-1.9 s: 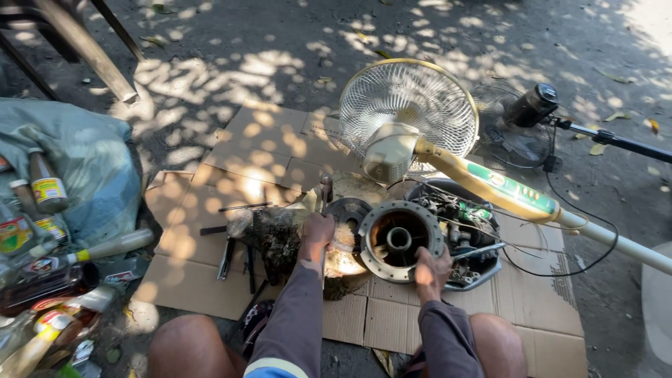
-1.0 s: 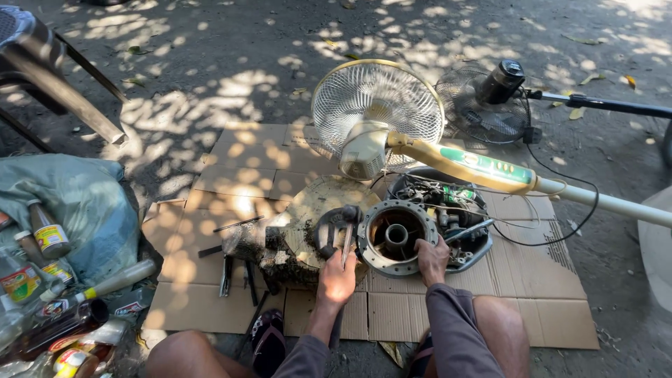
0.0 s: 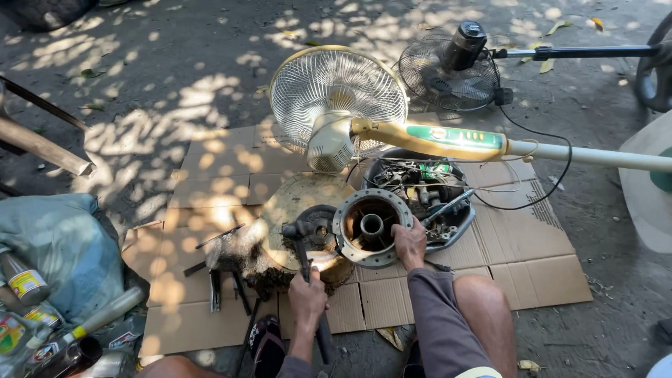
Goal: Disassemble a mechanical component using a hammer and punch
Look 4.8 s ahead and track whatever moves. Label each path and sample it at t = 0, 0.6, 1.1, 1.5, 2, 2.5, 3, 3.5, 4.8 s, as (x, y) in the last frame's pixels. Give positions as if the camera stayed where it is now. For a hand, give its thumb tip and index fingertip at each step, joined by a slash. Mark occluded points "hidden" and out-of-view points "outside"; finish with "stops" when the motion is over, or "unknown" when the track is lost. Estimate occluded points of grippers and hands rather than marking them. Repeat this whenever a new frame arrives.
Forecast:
ball-peen hammer with black grip: (307, 275) (301, 251) (326, 282) (307, 274) (314, 269) (325, 269) (165, 280) (300, 281) (313, 277)
left hand: (318, 269)/(321, 275) (311, 254)/(318, 261) (330, 273)/(334, 274) (314, 269)/(322, 274) (321, 278)/(313, 270) (331, 271)/(332, 269) (256, 257)/(231, 252) (312, 280)/(314, 278) (320, 282)/(323, 285)
right hand: (397, 230)/(402, 220) (393, 234)/(405, 218) (400, 235)/(403, 223) (400, 238)/(405, 226) (397, 232)/(416, 219) (400, 233)/(407, 217) (397, 238)/(406, 225) (398, 233)/(414, 217) (397, 233)/(407, 213)

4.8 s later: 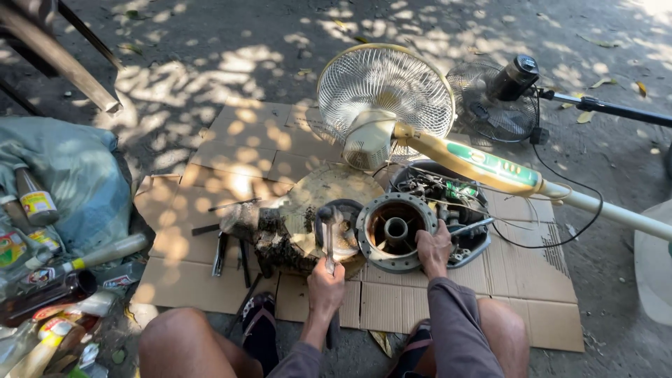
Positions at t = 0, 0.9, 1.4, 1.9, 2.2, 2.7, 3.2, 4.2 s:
ball-peen hammer with black grip: (330, 260) (121, 263) (310, 221) (333, 260) (281, 218) (324, 262) (318, 231) (342, 256)
left hand: (336, 266)/(337, 270) (238, 210)/(247, 199) (325, 229)/(329, 231) (350, 267)/(348, 267) (304, 229)/(308, 229) (337, 268)/(337, 275) (338, 246)/(336, 241) (346, 265)/(347, 266)

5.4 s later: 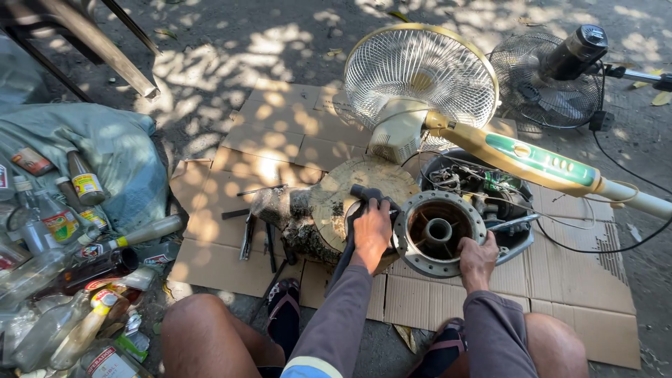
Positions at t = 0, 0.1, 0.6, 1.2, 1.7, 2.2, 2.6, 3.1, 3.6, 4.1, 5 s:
ball-peen hammer with black grip: (351, 239) (346, 247) (346, 247) (341, 245) (372, 264) (288, 220) (371, 263) (370, 265) (160, 273) (360, 257) (375, 259)
round metal wheel hub: (439, 233) (437, 234) (431, 240) (421, 238) (430, 233) stops
left hand: (379, 218)/(380, 214) (368, 210)/(366, 207) (333, 223)/(318, 217) (352, 259)/(347, 259) (377, 279)/(375, 276) (357, 248)/(354, 243) (374, 267)/(373, 268) (379, 279)/(377, 280) (316, 227)/(307, 226) (372, 266)/(369, 275) (383, 276)/(380, 278)
right hand: (461, 246)/(476, 230) (461, 246)/(479, 230) (456, 241)/(471, 232) (451, 249)/(465, 212) (460, 238)/(467, 231) (457, 236)/(467, 230) (458, 237)/(466, 230) (458, 237)/(465, 231) (452, 234)/(466, 233) (458, 238)/(463, 234) (458, 233)/(468, 231)

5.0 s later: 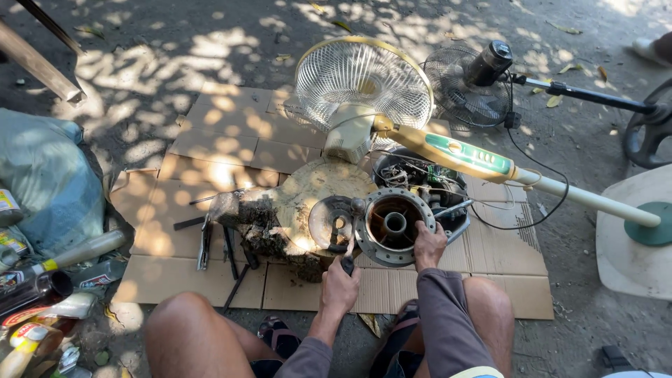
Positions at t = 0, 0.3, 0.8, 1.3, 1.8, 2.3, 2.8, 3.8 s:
ball-peen hammer with black grip: (349, 254) (352, 255) (343, 259) (259, 206) (336, 263) (200, 202) (328, 263) (312, 234)
left hand: (356, 270)/(354, 273) (357, 271)/(353, 272) (354, 267)/(348, 273) (335, 236)/(324, 223) (342, 279)/(339, 284) (317, 209)/(313, 209) (338, 275)/(335, 286) (346, 217)/(345, 213)

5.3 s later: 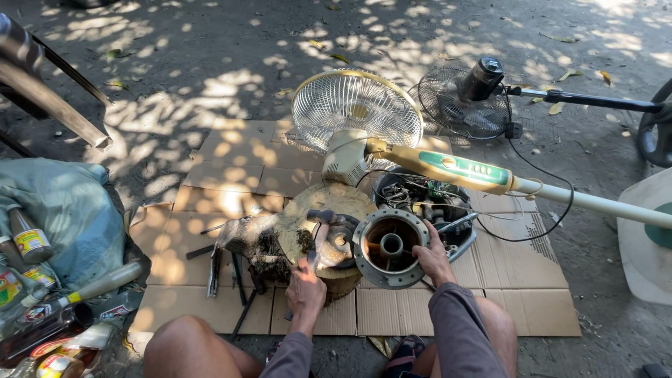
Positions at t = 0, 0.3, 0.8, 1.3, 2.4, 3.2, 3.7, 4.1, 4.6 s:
ball-peen hammer with black grip: (311, 257) (310, 261) (342, 273) (176, 263) (338, 276) (352, 290) (320, 256) (319, 239) (319, 239)
left hand: (312, 273)/(304, 258) (326, 274)/(322, 278) (352, 293)/(350, 291) (185, 264)/(221, 241) (348, 289)/(347, 294) (356, 298)/(353, 303) (326, 272)/(315, 264) (360, 214)/(369, 206) (369, 214)/(367, 218)
right hand: (417, 249)/(426, 219) (417, 240)/(425, 234) (420, 244)/(423, 237) (422, 248)/(428, 241) (424, 242)/(427, 237) (428, 245)/(429, 241) stops

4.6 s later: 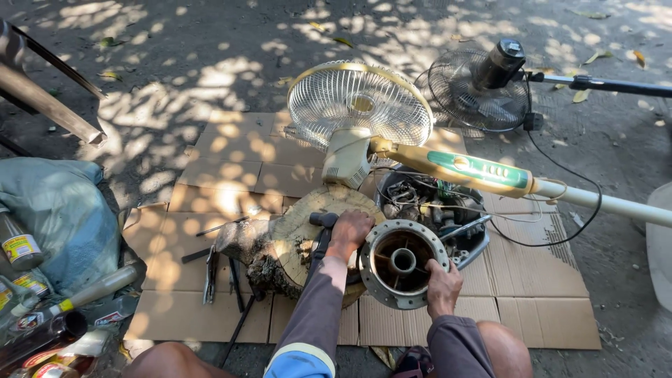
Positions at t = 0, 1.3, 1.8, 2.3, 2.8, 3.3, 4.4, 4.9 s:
ball-peen hammer with black grip: (316, 257) (316, 257) (311, 268) (317, 272) (338, 288) (156, 304) outside (322, 304)
left hand: (372, 222)/(370, 225) (368, 195)/(364, 195) (306, 249)/(294, 241) (328, 273)/(321, 271) (349, 294)/(347, 299) (251, 277)/(278, 265) (247, 263)/(223, 257) (336, 310)/(335, 314)
right hand: (432, 266)/(434, 258) (437, 253)/(444, 242) (429, 243)/(439, 244) (425, 248)/(439, 241) (431, 241)/(438, 241) (433, 244)/(439, 245) (436, 244)/(443, 244) (440, 245)/(448, 246)

